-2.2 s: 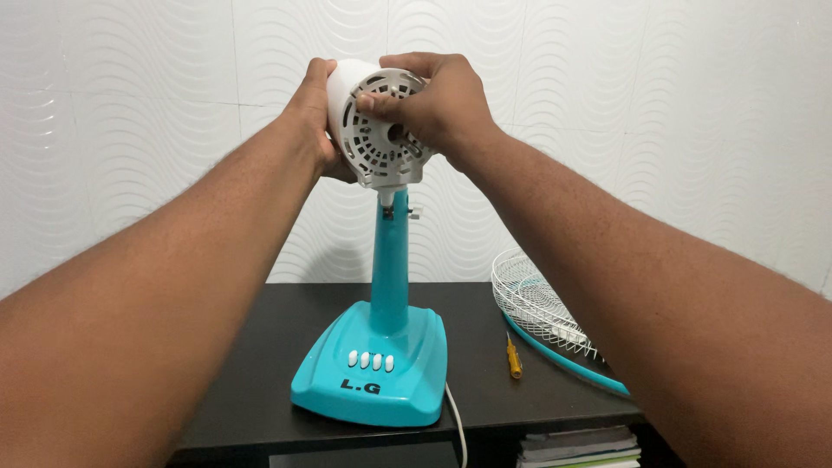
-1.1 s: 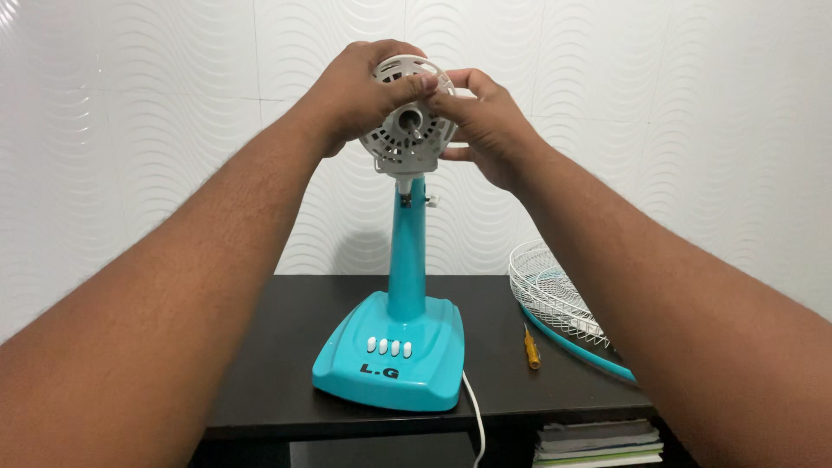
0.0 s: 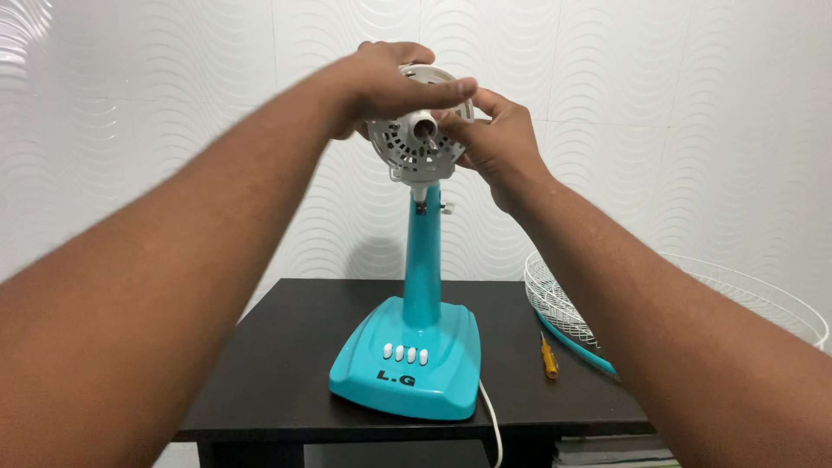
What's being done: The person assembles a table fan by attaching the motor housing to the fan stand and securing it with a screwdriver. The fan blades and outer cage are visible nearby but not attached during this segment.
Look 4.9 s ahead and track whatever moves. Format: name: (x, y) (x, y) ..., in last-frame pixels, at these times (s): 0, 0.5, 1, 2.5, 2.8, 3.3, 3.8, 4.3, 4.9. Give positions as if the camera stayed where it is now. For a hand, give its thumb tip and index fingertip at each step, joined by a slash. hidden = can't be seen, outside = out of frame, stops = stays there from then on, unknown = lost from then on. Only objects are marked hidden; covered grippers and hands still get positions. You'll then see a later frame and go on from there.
left hand: (468, 101)/(422, 56) (473, 100)/(446, 61) (472, 111)/(453, 67) (487, 141)/(435, 48) (485, 136)/(430, 42) (446, 95)/(445, 59) (453, 95)/(436, 59) (392, 118)/(386, 93) (378, 146)/(387, 147)
right hand: (438, 113)/(444, 97) (484, 79)/(463, 112) (452, 57)/(412, 87) (453, 58)/(427, 86) (463, 58)/(441, 95) (460, 60)/(456, 83) (473, 66)/(451, 80) (470, 127)/(468, 134) (442, 211)/(446, 210)

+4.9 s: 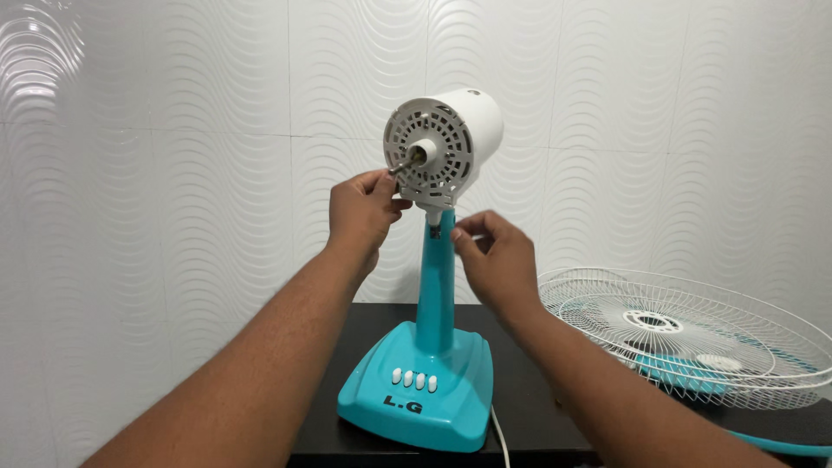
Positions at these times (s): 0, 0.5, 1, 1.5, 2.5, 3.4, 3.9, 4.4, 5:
left hand: (394, 175)/(403, 175) (450, 202)/(414, 155) (466, 195)/(401, 156) (463, 189)/(420, 164) (463, 195)/(426, 204) (448, 345)/(416, 321) (425, 357)/(417, 353) (407, 381)/(381, 328) (408, 379)/(400, 374)
right hand: (455, 235)/(459, 233) (431, 361)/(459, 324) (440, 364)/(458, 331) (441, 365)/(461, 333) (443, 364)/(464, 335) (452, 362)/(469, 332) (451, 360)/(479, 333) (437, 378)/(469, 337) (426, 375)/(471, 344)

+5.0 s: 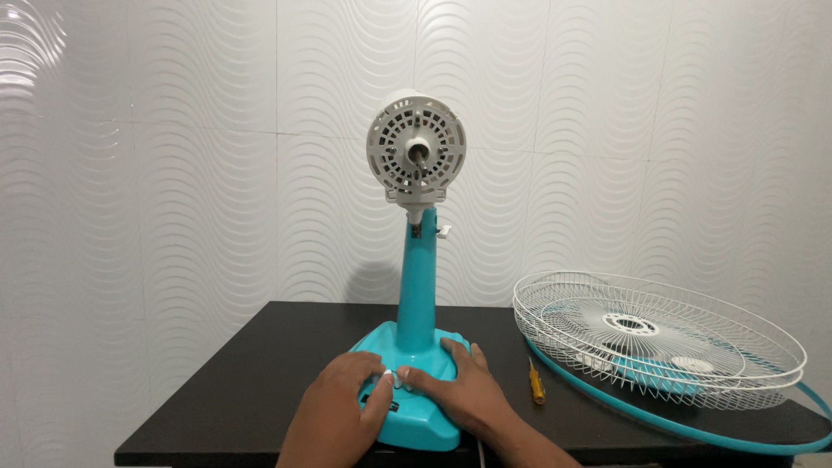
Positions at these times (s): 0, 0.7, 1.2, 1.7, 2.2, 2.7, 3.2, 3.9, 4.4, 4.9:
turquoise table fan with white motor housing: (419, 259) (419, 259) (419, 259) (419, 259) (420, 256) (394, 262) (373, 265) (329, 316) (309, 328) (307, 345)
left hand: (387, 376)/(379, 371) (423, 428)/(384, 366) (444, 397)/(385, 351) (468, 252)/(406, 243) (451, 188)/(424, 198) (423, 175)/(402, 195) (449, 203)/(428, 211) (423, 325)/(404, 310) (401, 371)/(395, 350) (412, 383)/(401, 362)
right hand: (406, 372)/(451, 342) (420, 365)/(453, 342) (429, 369)/(454, 344) (439, 380)/(452, 346) (439, 395)/(444, 347) (448, 413)/(437, 338) (454, 394)/(458, 335) (459, 366)/(525, 316) (442, 388)/(492, 322) (448, 392)/(507, 328)

